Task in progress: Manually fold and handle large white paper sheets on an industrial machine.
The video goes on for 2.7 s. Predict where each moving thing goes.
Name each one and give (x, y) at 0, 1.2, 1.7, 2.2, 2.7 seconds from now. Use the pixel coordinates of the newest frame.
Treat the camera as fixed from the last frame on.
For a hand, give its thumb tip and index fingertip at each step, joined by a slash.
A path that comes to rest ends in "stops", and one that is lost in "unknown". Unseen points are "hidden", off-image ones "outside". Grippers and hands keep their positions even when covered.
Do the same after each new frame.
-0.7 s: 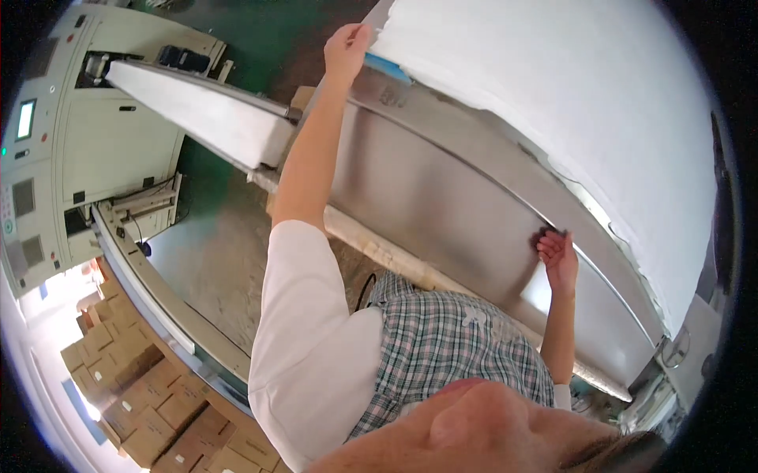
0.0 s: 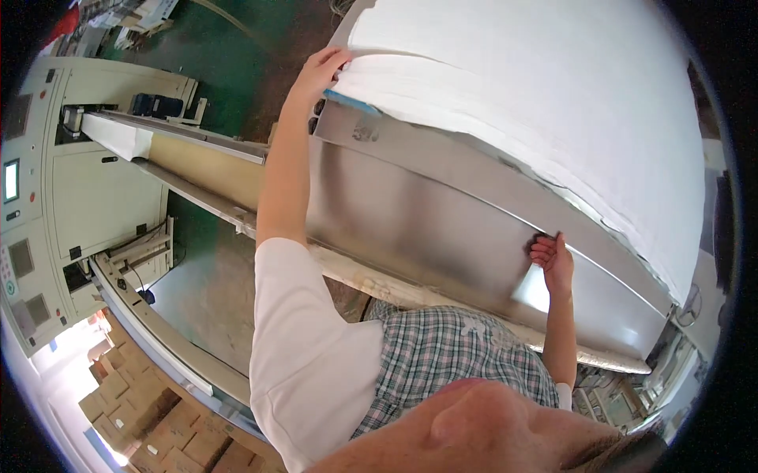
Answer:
long bundle of white paper sheets: (515, 140) (565, 165) (605, 212) (598, 220) (606, 212)
left hand: (347, 52)/(351, 58) (435, 128)/(457, 74) (400, 119)/(419, 65) (371, 113)/(392, 64) (372, 75)/(376, 40)
right hand: (564, 233)/(541, 240) (614, 220)/(626, 196) (650, 292)/(665, 255) (661, 301)/(674, 274) (683, 303)/(693, 293)

